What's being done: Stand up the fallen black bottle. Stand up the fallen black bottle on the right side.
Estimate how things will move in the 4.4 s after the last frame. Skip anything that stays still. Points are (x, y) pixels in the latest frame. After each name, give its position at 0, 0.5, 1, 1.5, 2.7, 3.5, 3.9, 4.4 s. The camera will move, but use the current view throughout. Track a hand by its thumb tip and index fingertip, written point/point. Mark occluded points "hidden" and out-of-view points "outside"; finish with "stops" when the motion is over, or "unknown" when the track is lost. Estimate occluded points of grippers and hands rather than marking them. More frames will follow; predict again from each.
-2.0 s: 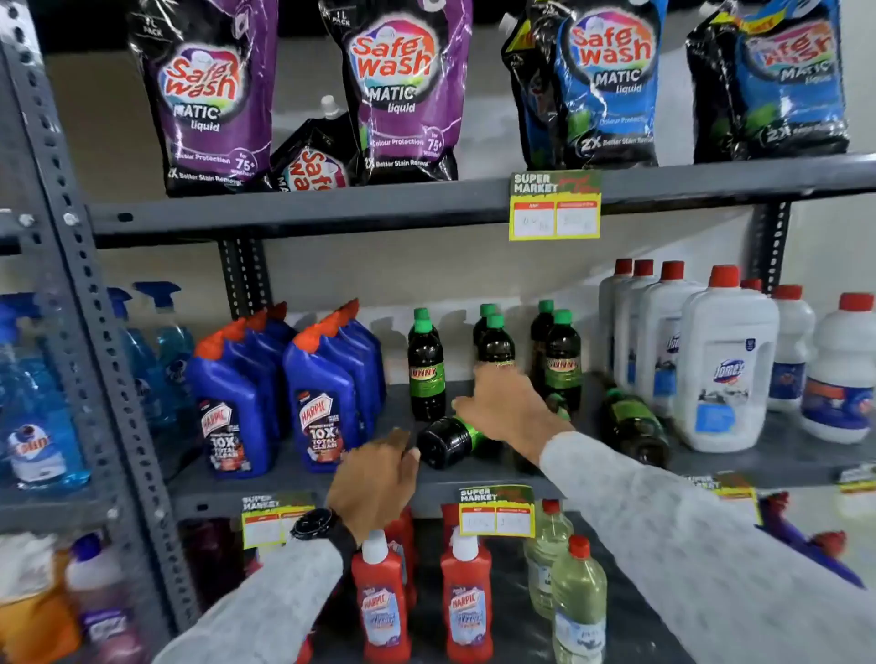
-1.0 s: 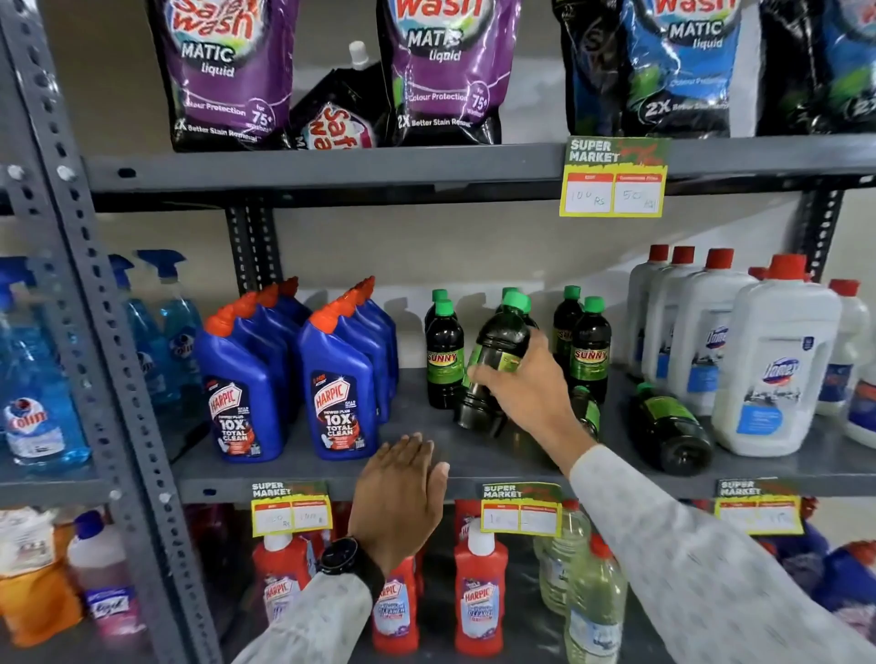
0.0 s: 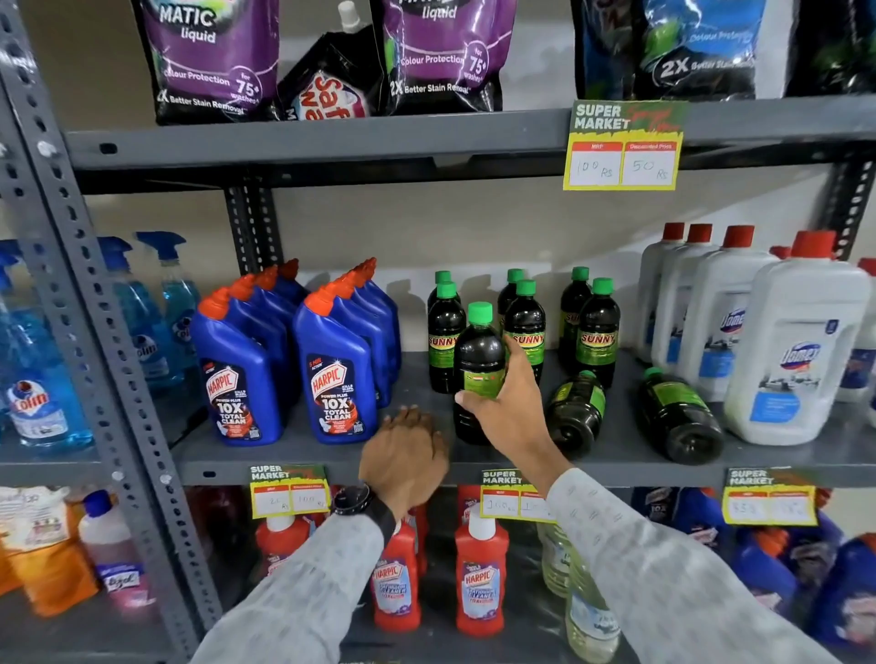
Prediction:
black bottle with green cap: (575, 413) (575, 413) (575, 413) (575, 413) (580, 366) (572, 373) (569, 373) (564, 374)
right hand: (457, 402)/(495, 342) (456, 406)/(490, 356) (451, 417)/(485, 361) (446, 417)/(487, 369) (547, 360)/(575, 347) (564, 404)/(588, 356) (548, 404)/(579, 360) (551, 414)/(578, 362)

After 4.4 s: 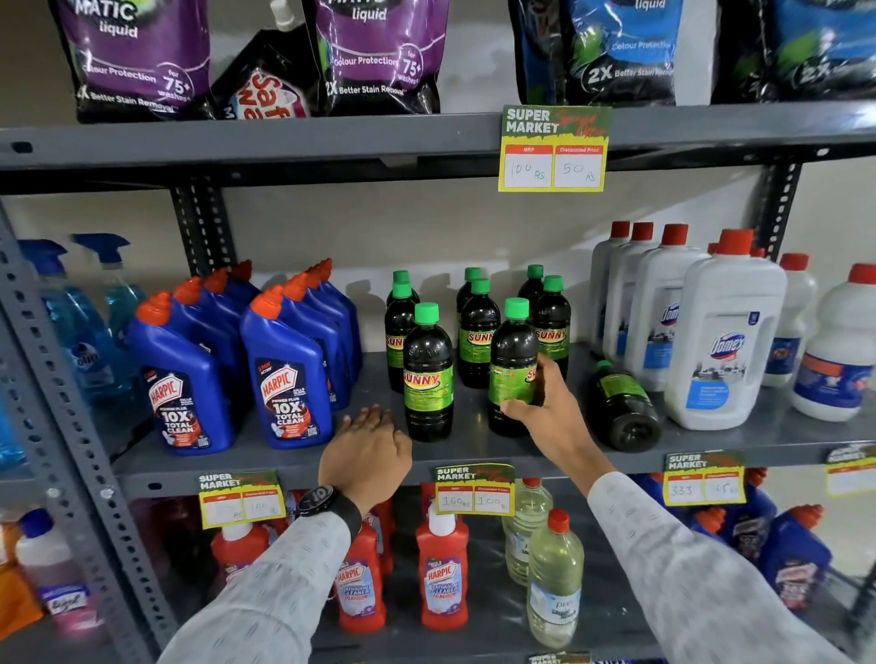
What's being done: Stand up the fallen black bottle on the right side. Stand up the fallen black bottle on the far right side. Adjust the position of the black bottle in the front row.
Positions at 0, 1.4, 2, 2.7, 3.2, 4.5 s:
black bottle with green cap: (623, 407) (618, 412) (598, 341) (586, 367) stops
left hand: (397, 431)/(384, 413) (395, 434)/(383, 423) (398, 430)/(387, 411) (400, 428)/(389, 409) (398, 429)/(389, 410) (453, 431)/(399, 371)
right hand: (503, 409)/(529, 357) (593, 389)/(620, 384) (576, 330)/(606, 337) (573, 399)/(601, 359) (569, 399)/(596, 360) (499, 428)/(535, 374)

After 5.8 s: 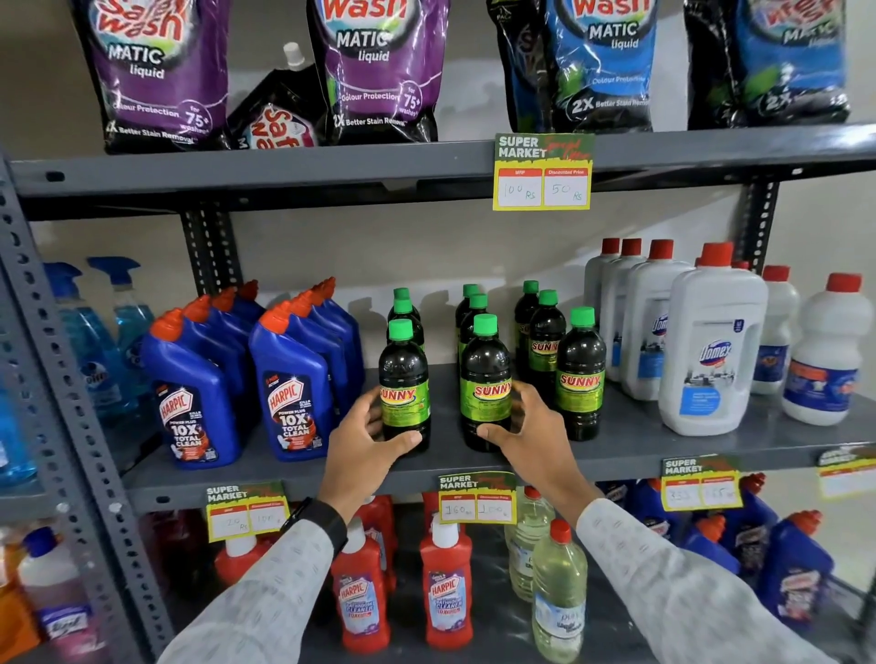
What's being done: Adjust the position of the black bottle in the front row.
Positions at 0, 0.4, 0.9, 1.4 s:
left hand: (417, 437)/(386, 386) (405, 420)/(397, 398) (512, 427)/(461, 379) (518, 428)/(475, 380)
right hand: (479, 427)/(509, 381) (530, 415)/(550, 372) (568, 419)/(601, 372) (575, 427)/(597, 381)

